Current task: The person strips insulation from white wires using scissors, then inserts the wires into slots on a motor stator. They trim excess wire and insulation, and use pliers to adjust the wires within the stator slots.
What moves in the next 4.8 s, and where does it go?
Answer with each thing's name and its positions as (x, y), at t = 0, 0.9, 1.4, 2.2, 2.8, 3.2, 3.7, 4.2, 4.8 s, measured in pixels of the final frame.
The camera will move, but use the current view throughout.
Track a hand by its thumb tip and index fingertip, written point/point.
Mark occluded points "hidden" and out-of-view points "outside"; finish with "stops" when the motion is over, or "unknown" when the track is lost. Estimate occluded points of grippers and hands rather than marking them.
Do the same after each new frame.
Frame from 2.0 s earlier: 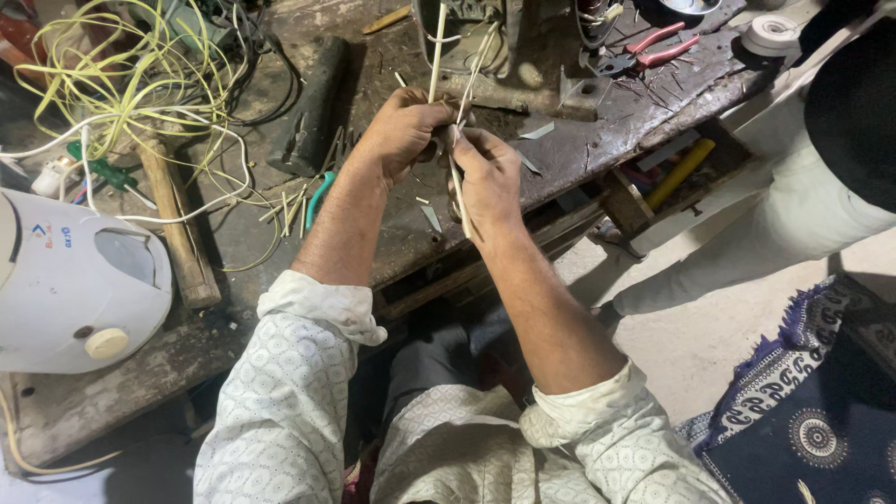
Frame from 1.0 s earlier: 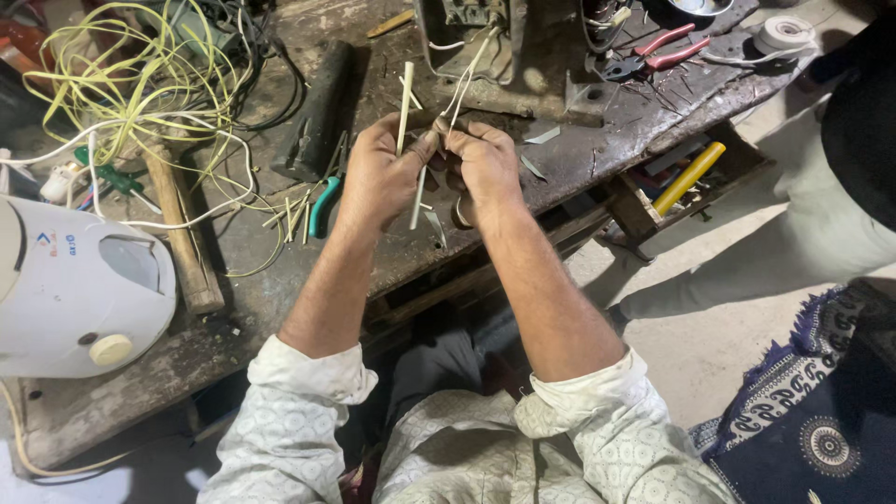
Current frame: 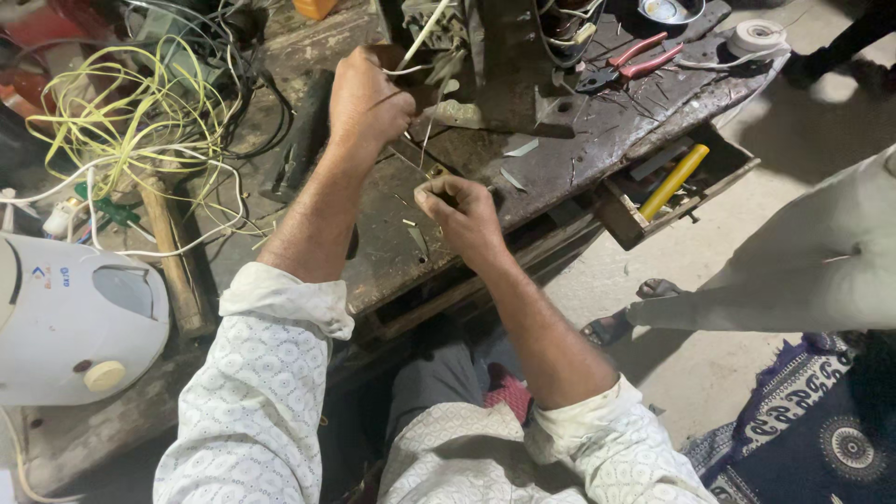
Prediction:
long cream insulation sleeve: (423, 35) (409, 52) (420, 41) (437, 54) (427, 47) (438, 42) (434, 36) (438, 30) (425, 35)
left hand: (407, 94)/(406, 70) (432, 111)/(422, 91) (427, 76)/(425, 36) (419, 115)/(420, 105) (424, 99)/(423, 74) (423, 103)/(428, 85) (424, 93)/(434, 82) (425, 77)/(436, 53) (442, 53)/(442, 53)
right hand: (420, 195)/(420, 198) (400, 190)/(397, 196) (428, 159)/(406, 170) (419, 151)/(414, 159) (426, 147)/(420, 146) (415, 142)/(415, 151) (410, 142)/(409, 154) (417, 127)/(410, 142) (414, 142)/(409, 149)

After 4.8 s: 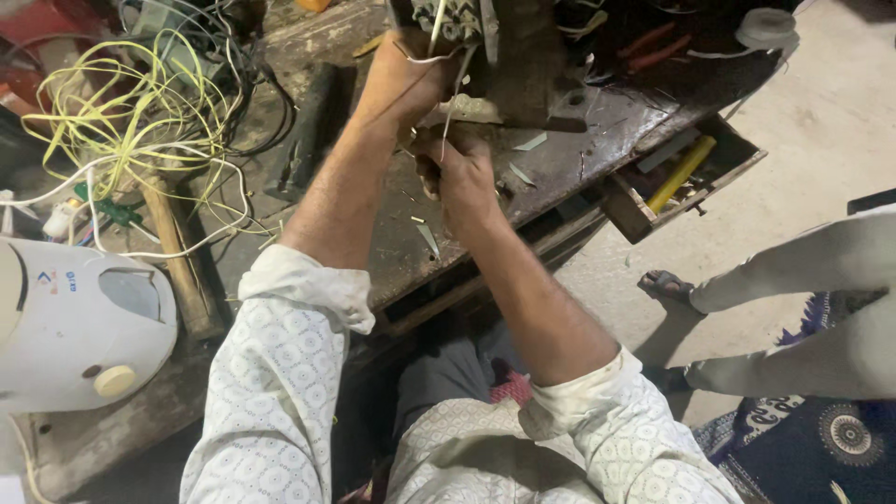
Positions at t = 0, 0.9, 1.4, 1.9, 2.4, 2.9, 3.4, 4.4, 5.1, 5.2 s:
long cream insulation sleeve: (437, 28) (425, 25) (437, 18) (431, 28) (431, 156) (427, 163) (329, 119) (310, 88) (301, 93) (292, 91)
thin pinkish-white lead wire: (427, 60) (427, 60) (427, 60) (427, 60) (427, 60) (427, 60) (435, 94) (410, 88) (407, 83) (404, 81)
thin white lead wire: hidden hidden hidden (419, 162) (436, 96) stops
left hand: (454, 47)/(453, 46) (453, 70)/(448, 73) (455, 50)/(438, 39) (463, 60)/(449, 51) (402, 199)/(397, 169) (413, 208)/(402, 197) (365, 125)/(354, 98) (336, 87)/(325, 62) (319, 87)/(313, 68) (318, 89)/(312, 69)
right hand: (425, 138)/(420, 145) (429, 139)/(425, 148) (431, 148)/(424, 156) (395, 211)/(390, 217) (438, 153)/(431, 153) (441, 150)/(434, 121) (419, 102)/(423, 72) (417, 74)/(408, 63) (408, 82)/(404, 70) (409, 79)/(405, 69)

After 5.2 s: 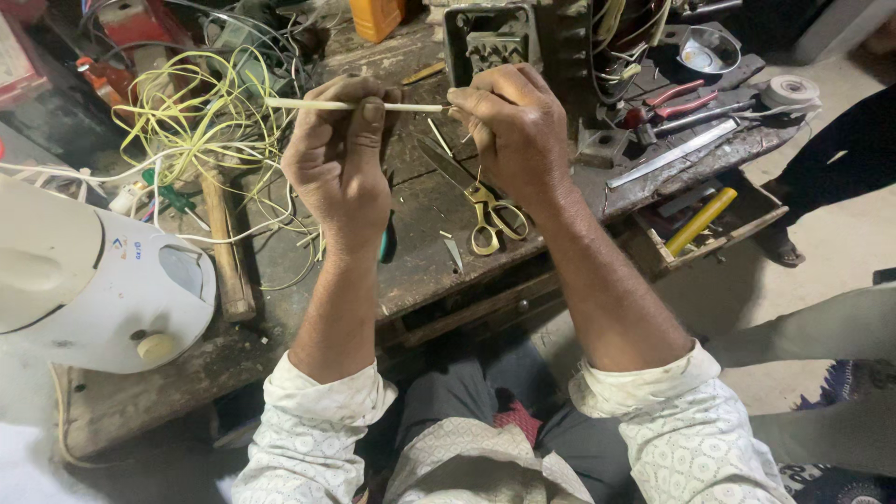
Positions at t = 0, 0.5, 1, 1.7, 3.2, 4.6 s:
long cream insulation sleeve: (357, 105) (382, 117) (430, 129) (440, 118) (458, 97) (490, 93)
thin pinkish-white lead wire: (449, 108) (465, 110) (486, 104) hidden (413, 110) hidden
left hand: (380, 106)/(377, 89) (436, 119)/(432, 101) (460, 121)/(470, 105) (479, 110)/(482, 99) (463, 91)/(467, 80) (446, 119)/(453, 121)
right hand: (456, 106)/(453, 97) (503, 107)/(511, 85) (530, 129)/(536, 121) (534, 120)/(539, 111) (444, 241)/(444, 227) (387, 124)/(391, 111)

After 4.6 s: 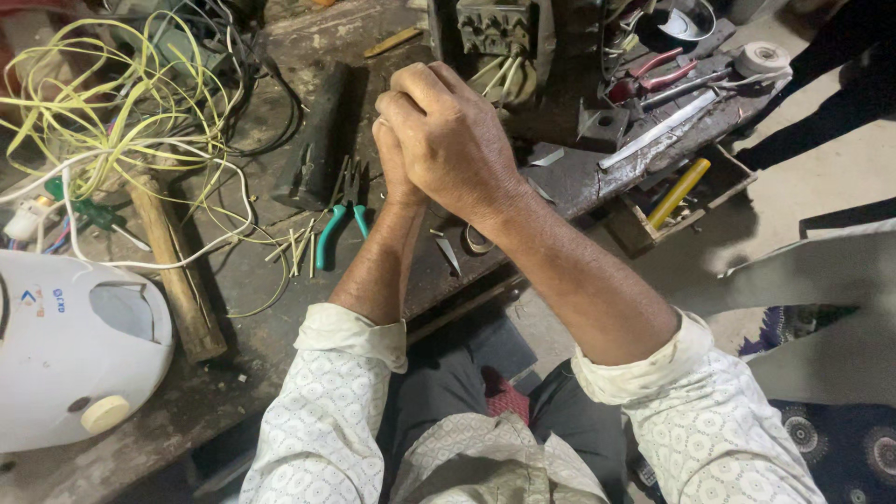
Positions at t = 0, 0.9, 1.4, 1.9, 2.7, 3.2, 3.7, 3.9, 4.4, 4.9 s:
long cream insulation sleeve: (483, 73) (470, 70) (463, 69) (479, 71) (482, 68) (485, 67) (475, 73) stops
left hand: (434, 103)/(441, 105) (429, 100)/(426, 95) (422, 106)/(420, 98) (434, 108)/(430, 97) (419, 99)/(416, 85) (451, 94)/(449, 77) (467, 85)/(464, 64) (437, 62)/(445, 46) (406, 65)/(416, 49) (415, 82)/(419, 59)
right hand: (380, 118)/(384, 103) (387, 141)/(374, 126) (376, 149)/(376, 139) (378, 162)/(377, 148) (370, 145)/(360, 128) (387, 141)/(386, 118) (380, 129)/(375, 109) (388, 152)/(382, 127) (393, 144)/(388, 130) (387, 140)/(385, 124)

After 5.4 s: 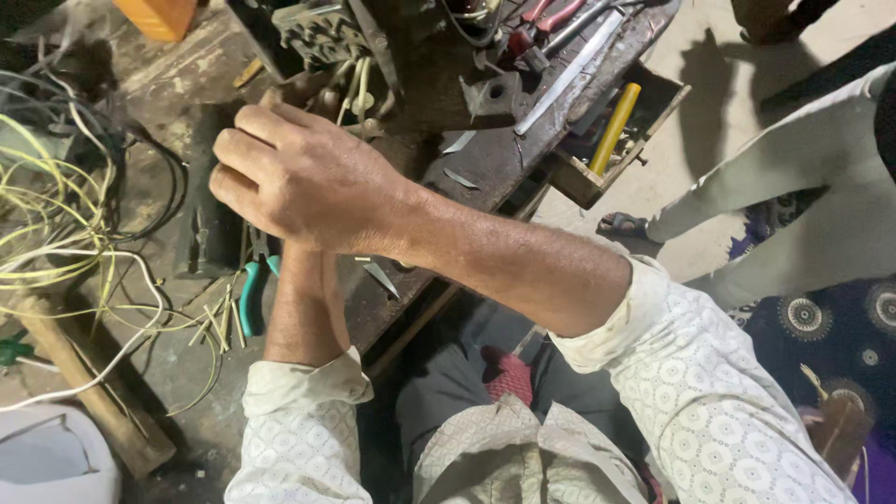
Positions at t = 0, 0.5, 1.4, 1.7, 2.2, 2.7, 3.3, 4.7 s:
thin pinkish-white lead wire: hidden hidden (330, 100) (322, 131) (301, 151) (272, 141) (295, 161) (310, 160)
thin white lead wire: (352, 115) (352, 115) (352, 115) (352, 115) (352, 134) (343, 137) stops
left hand: (303, 120)/(293, 93) (331, 111)/(322, 83) (345, 85)/(334, 60) (361, 94)/(337, 56) (350, 96)/(339, 83) (338, 95)/(329, 90) (340, 104)/(334, 94) (378, 99)/(355, 75)
right hand: (245, 189)/(234, 177) (282, 220)/(265, 201) (269, 199)/(251, 177) (286, 240)/(255, 214) (364, 168)/(349, 152) (414, 192)/(409, 177) (496, 135)/(487, 112) (500, 120)/(493, 103)

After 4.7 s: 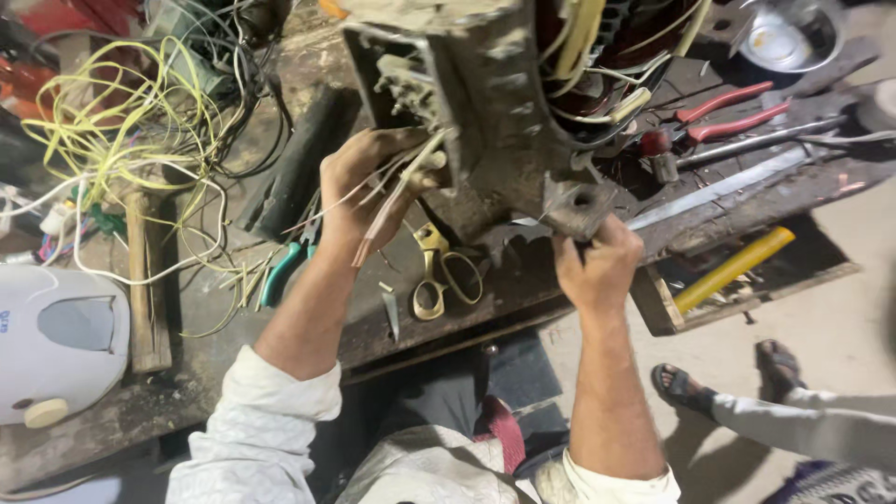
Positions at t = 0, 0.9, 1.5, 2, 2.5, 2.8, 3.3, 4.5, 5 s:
thin pinkish-white lead wire: (333, 207) hidden hidden (334, 229) (292, 228) (289, 224) (332, 196) (392, 215) (386, 218)
thin white lead wire: (381, 189) hidden hidden (377, 185) (350, 169) (346, 175) (374, 183) (415, 187) (412, 192)
left hand: (428, 172)/(416, 142) (379, 187)/(389, 159) (354, 162)/(372, 160) (391, 162)/(404, 151) (417, 140)/(426, 149) (360, 134)/(375, 145) (370, 141)/(395, 147) (406, 139)/(418, 124) (420, 140)/(425, 125)
right hand: (563, 229)/(562, 211) (363, 227)/(367, 214) (348, 200)/(340, 220) (356, 201)/(345, 229) (318, 212)/(310, 238) (316, 217)/(317, 240) (372, 207)/(369, 230) (410, 214)/(399, 231) (401, 223)/(383, 224)

